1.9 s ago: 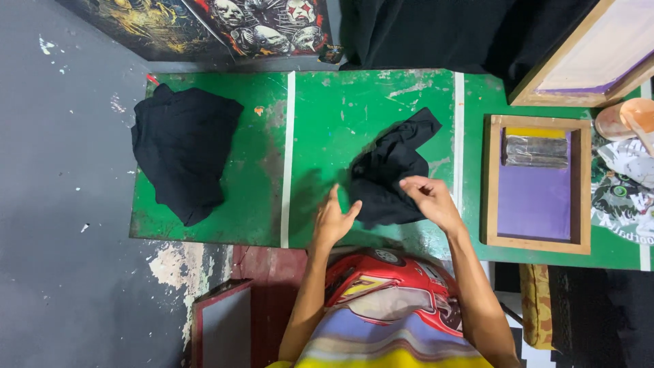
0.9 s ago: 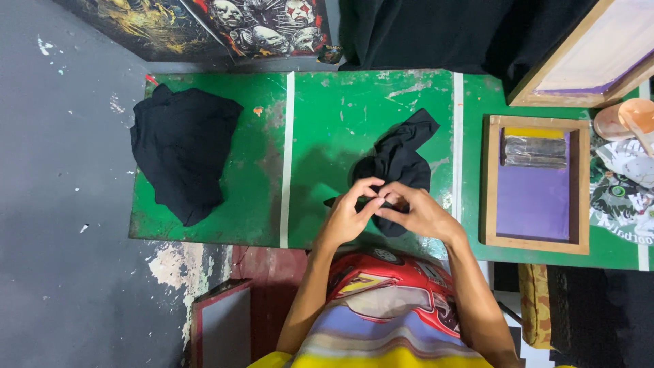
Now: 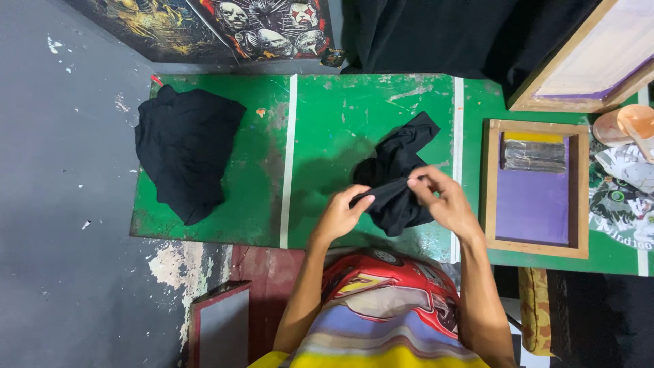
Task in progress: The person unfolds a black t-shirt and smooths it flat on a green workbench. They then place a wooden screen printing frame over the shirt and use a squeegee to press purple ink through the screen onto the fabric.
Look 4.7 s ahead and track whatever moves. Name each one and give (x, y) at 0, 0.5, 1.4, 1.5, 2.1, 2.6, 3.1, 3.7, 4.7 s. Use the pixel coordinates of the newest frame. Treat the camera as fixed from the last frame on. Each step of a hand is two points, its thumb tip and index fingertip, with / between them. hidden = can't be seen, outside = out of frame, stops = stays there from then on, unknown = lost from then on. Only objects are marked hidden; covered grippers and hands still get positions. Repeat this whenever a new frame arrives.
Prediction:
black t-shirt: (395, 179) (405, 178) (400, 166) (399, 167) (406, 167) (399, 170) (398, 171) (386, 192) (391, 192)
left hand: (371, 197)/(373, 188) (367, 185)/(370, 180) (394, 188)/(389, 170) (396, 194)/(390, 173) (398, 206)/(393, 182) (397, 208)/(396, 182) (375, 203)/(361, 185) (371, 192)/(366, 177) (355, 201)/(372, 184)
right hand: (411, 182)/(406, 177) (481, 175)/(476, 173) (414, 184)/(453, 165) (404, 186)/(446, 164) (426, 174)/(454, 156) (412, 198)/(429, 158) (420, 190)/(431, 160) (420, 196)/(411, 204) (372, 208)/(369, 197)

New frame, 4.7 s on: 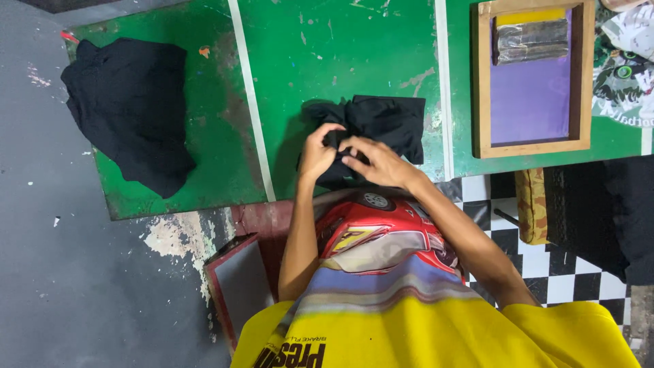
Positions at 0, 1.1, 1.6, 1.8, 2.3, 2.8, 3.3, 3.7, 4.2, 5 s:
black t-shirt: (366, 131) (353, 129) (363, 123) (365, 132) (370, 131) (355, 128) (359, 132) (364, 147) (371, 176) (366, 157)
left hand: (329, 146)/(344, 124) (319, 140)/(320, 119) (314, 147)/(305, 146) (319, 161)/(311, 159) (320, 117)/(312, 108) (289, 120)/(286, 115) (307, 124)/(299, 110) (326, 146)/(322, 137) (330, 162)/(326, 160) (300, 172)/(300, 156)
right hand: (347, 154)/(342, 142) (412, 99)/(404, 102) (442, 135)/(445, 141) (441, 156)/(457, 145) (344, 131)/(345, 91) (387, 90)/(384, 77) (361, 109)/(378, 93) (382, 122)/(386, 122) (410, 151)/(405, 157) (418, 140)/(424, 149)

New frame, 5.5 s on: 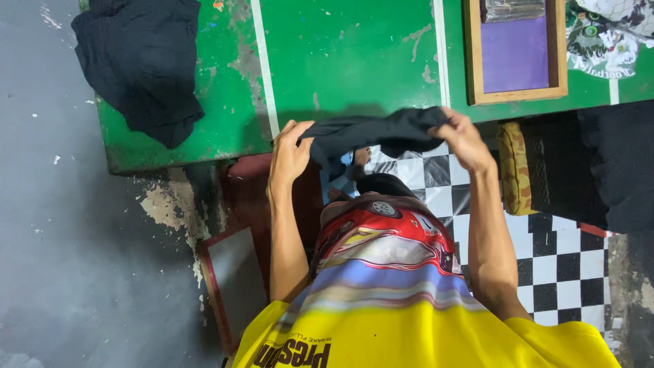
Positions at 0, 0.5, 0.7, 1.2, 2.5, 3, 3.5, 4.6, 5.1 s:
black t-shirt: (372, 133) (394, 125) (384, 128) (326, 138) (333, 128) (373, 151) (373, 166) (387, 146) (402, 173)
left hand: (311, 132)/(318, 125) (346, 154)/(331, 114) (390, 144)/(378, 113) (298, 109)/(292, 95) (317, 122)/(303, 106) (372, 163)/(357, 132) (355, 163)/(358, 159) (258, 174)/(260, 156) (284, 192)/(273, 171)
right hand: (428, 129)/(426, 118) (440, 96)/(442, 88) (385, 121)/(393, 98) (399, 159)/(403, 171) (363, 169)/(359, 171) (414, 137)/(384, 129) (390, 183)/(401, 131) (515, 130)/(518, 115) (527, 168)/(521, 164)

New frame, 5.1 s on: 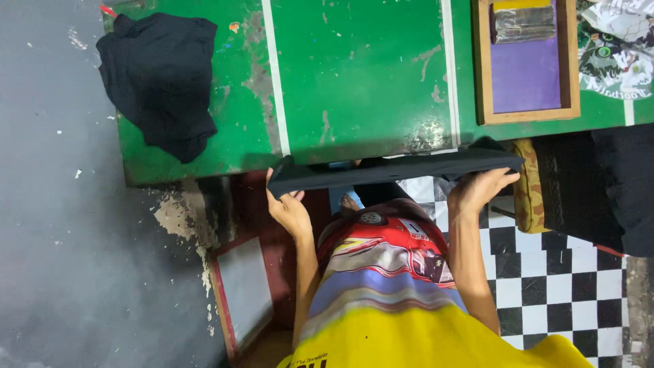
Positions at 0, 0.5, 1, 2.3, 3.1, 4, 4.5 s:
black t-shirt: (393, 170) (375, 120) (366, 74) (359, 66) (383, 75) (376, 63) (353, 62)
left hand: (280, 190)/(271, 170) (257, 107)/(208, 73) (304, 21)/(294, 1) (294, 70)/(279, 53) (294, 157)/(289, 160) (313, 85)/(301, 67) (265, 16)/outside
right hand: (516, 162)/(512, 160) (571, 53)/(594, 36) (413, 9)/outside (455, 54)/(472, 42) (481, 134)/(494, 133) (405, 91)/(424, 66) outside

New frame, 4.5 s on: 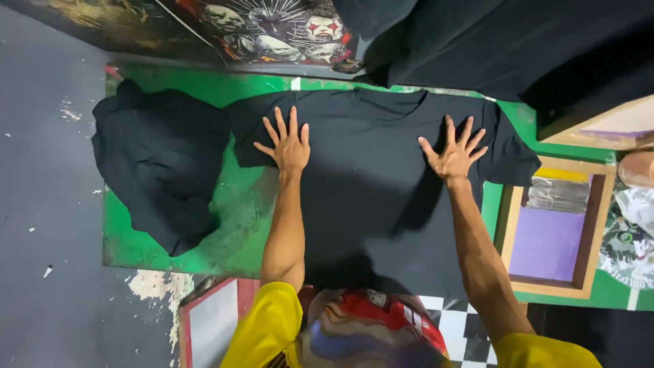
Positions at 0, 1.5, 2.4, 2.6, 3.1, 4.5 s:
black t-shirt: (376, 189) (390, 220) (384, 173) (377, 168) (373, 172) (411, 181)
left hand: (305, 129)/(293, 111) (303, 265)/(304, 264) (327, 114)/(321, 97) (307, 117)/(298, 98) (293, 247)/(287, 248) (442, 127)/(441, 128)
right hand: (420, 141)/(447, 119) (342, 91)/(349, 91) (420, 121)/(442, 102) (428, 117)/(451, 102) (438, 238)/(457, 235) (448, 263)/(450, 266)

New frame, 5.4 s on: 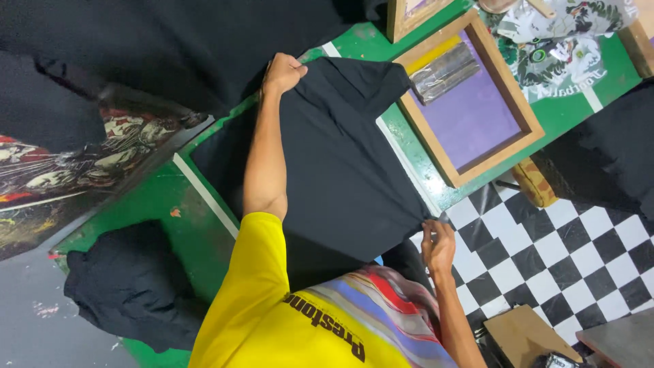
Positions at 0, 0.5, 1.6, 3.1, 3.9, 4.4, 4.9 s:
black t-shirt: (312, 169) (318, 178) (297, 180) (289, 183) (286, 182) (274, 174) (274, 174)
left hand: (307, 70)/(303, 68) (306, 47)/(296, 63) (269, 274)/(269, 274) (248, 175)/(227, 166) (301, 258)/(284, 247) (317, 238)/(317, 234) (365, 178)/(364, 171)
right hand: (426, 226)/(425, 223) (418, 234)/(419, 240) (392, 210)/(398, 209) (298, 172)/(302, 135) (359, 231)/(360, 202) (380, 205)/(383, 204) (428, 164)/(431, 163)

